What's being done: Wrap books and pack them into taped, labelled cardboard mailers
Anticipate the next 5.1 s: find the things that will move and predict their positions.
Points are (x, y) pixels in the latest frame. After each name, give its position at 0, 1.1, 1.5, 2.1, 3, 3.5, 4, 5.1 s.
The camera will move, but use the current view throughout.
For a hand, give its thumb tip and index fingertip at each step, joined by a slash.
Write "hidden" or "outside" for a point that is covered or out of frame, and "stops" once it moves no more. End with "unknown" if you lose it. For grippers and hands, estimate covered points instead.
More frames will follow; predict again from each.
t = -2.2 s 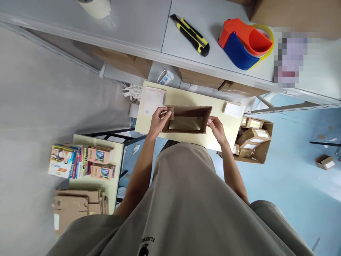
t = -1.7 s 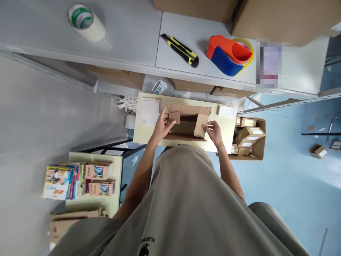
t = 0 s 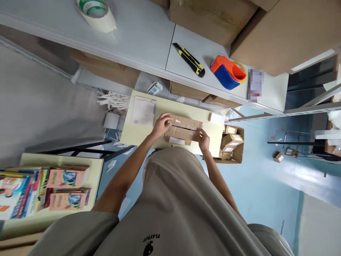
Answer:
orange and blue tape dispenser: (228, 72) (225, 70) (204, 109) (180, 135) (183, 137) (175, 123) (177, 123) (197, 128)
left hand: (171, 123)/(172, 121) (212, 98)/(217, 89) (196, 123)/(194, 121) (163, 130)/(169, 124) (161, 127)/(162, 131) (168, 121)/(167, 126) unknown
right hand: (197, 132)/(196, 130) (222, 80)/(228, 73) (199, 117)/(204, 120) (170, 142)/(181, 139) (168, 139)/(185, 142) (159, 123)/(178, 128) (162, 124)/(178, 127) (184, 129)/(196, 132)

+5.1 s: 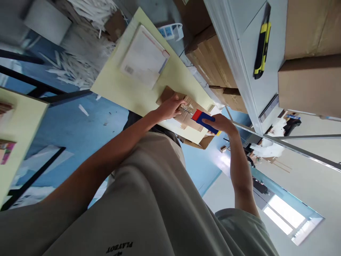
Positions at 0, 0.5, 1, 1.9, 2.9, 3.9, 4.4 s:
small brown cardboard box: (184, 112) (182, 113) (182, 114) (183, 114) (227, 146) (180, 116) (179, 116)
orange and blue tape dispenser: (206, 121) (204, 122) (227, 138) (207, 134) hidden (269, 112) (269, 112)
left hand: (179, 113)/(185, 105) (178, 105)/(176, 105) (174, 101)/(171, 102) (177, 104)/(173, 103) (267, 122)/(283, 107) (176, 112)/(172, 113) (173, 113)/(170, 115)
right hand: (199, 119)/(209, 127) (196, 119)/(199, 118) (219, 136)/(222, 140) (200, 132)/(199, 133) unknown

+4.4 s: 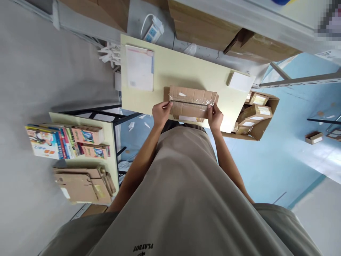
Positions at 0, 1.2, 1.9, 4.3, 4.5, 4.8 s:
small brown cardboard box: (190, 104) (188, 89) (189, 85) (226, 90) stops
stack of white books: (140, 68) (140, 68) (140, 68) (84, 51) (107, 57) (148, 75)
left hand: (171, 102)/(171, 105) (166, 77)/(166, 77) (163, 87)/(154, 76) unknown
right hand: (210, 105)/(210, 102) (211, 91)/(212, 89) (216, 97)/(212, 95) (107, 58)/(120, 59) (124, 64)/(134, 64) (173, 83)/(181, 79)

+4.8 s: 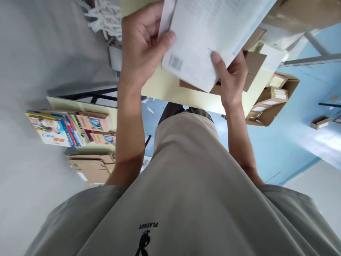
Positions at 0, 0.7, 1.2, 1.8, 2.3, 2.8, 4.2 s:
small brown cardboard box: (246, 70) (246, 70) (246, 70) (202, 60) (204, 65) (203, 61) (201, 66)
stack of white books: (210, 34) (247, 74) (232, 70) (225, 76) (235, 69) (235, 69) hidden
strip of old white label and tape: (205, 73) (205, 73) (205, 73) (205, 73) (205, 73) (205, 73) (196, 70)
left hand: (179, 40)/(185, 10) (211, 50)/(234, 45) (198, 48)/(221, 41) (208, 65)/(205, 52) (202, 90)/(200, 62) (199, 72)/(193, 28) (222, 81)/(222, 74)
right hand: (214, 54)/(215, 50) (250, 53)/(241, 46) (229, 59)/(225, 45) (231, 70)/(234, 57) (224, 87)/(235, 64) (227, 71)/(239, 56) (230, 72)/(228, 60)

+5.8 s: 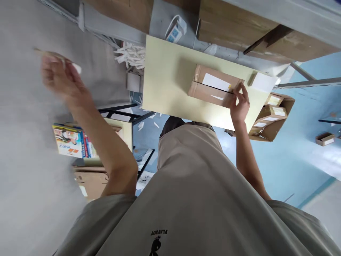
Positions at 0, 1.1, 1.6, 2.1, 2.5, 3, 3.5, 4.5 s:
small brown cardboard box: (216, 87) (213, 86) (213, 86) (213, 86) (213, 86) (213, 86) (213, 86) (205, 84)
orange and blue tape dispenser: outside outside outside outside (245, 91) (219, 113) (208, 111) (222, 78)
right hand: (234, 95)/(231, 89) (223, 127)/(227, 122) (257, 82)/(264, 68) outside (250, 106)/(243, 95) (217, 126)/(221, 116) (199, 121)/(210, 110) (206, 76)/(231, 86)

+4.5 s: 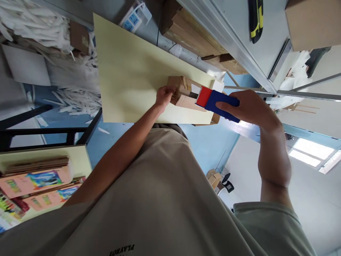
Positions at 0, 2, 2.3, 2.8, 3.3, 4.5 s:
small brown cardboard box: (186, 94) hidden (197, 101) (194, 101) (193, 101) (241, 117)
orange and blue tape dispenser: (218, 103) (220, 106) (222, 109) (232, 113) (225, 112) (279, 66)
right hand: (213, 105)/(229, 112) (216, 108)/(217, 105) (220, 111)/(218, 108) (228, 115)/(230, 116) (221, 113)/(223, 113) (266, 81)/(266, 73)

